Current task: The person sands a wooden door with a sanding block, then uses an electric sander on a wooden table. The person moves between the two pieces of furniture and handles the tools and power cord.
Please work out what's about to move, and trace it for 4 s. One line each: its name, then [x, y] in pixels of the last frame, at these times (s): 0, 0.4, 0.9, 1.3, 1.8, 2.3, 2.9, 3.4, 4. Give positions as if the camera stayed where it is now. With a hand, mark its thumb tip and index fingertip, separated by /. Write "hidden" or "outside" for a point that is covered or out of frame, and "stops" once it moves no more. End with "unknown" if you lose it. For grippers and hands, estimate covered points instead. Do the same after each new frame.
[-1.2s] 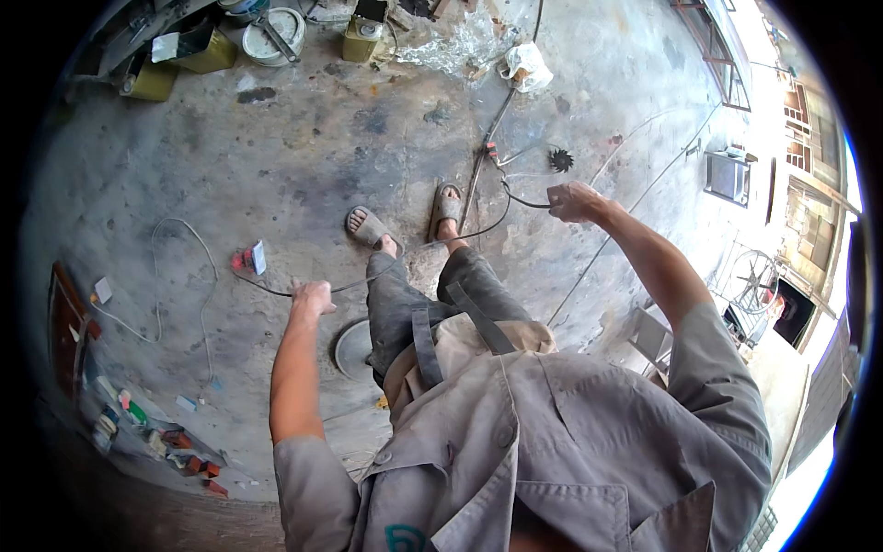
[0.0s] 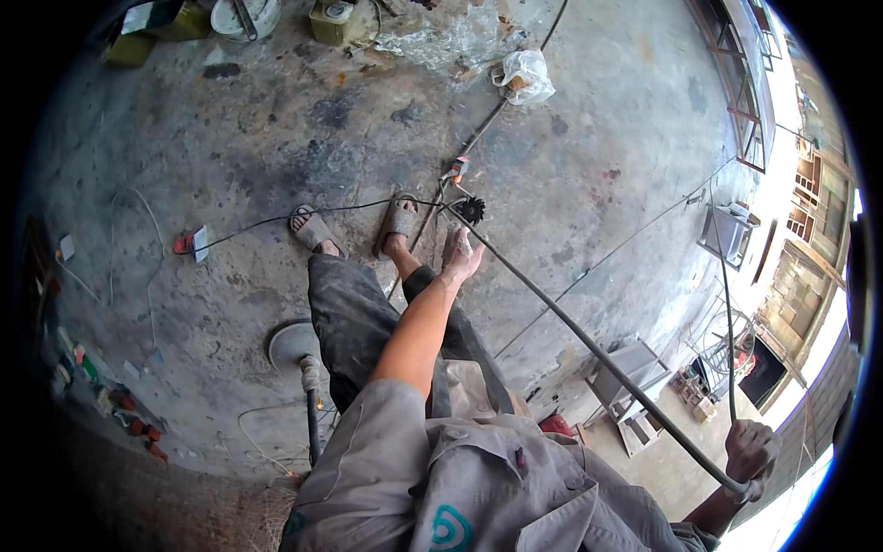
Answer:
black extension cord with orange connector and red socket: [476, 233] [469, 241] [460, 240] [457, 253] [426, 252] [406, 246] [465, 212] [431, 247] [181, 318]
left hand: [487, 238]/[468, 225] [452, 204]/[459, 206] [528, 330]/[536, 326] [434, 256]/[443, 258] [417, 263]/[407, 257] [408, 220]/[404, 207] [468, 216]/[467, 197] [481, 257]/[484, 245] [130, 364]/[133, 361]
right hand: [739, 505]/[744, 481] [739, 399]/[723, 411] [527, 346]/[517, 333] [575, 426]/[569, 410] [690, 510]/[666, 501] outside [744, 516]/[733, 500] [730, 360]/[687, 335] outside/[270, 368]

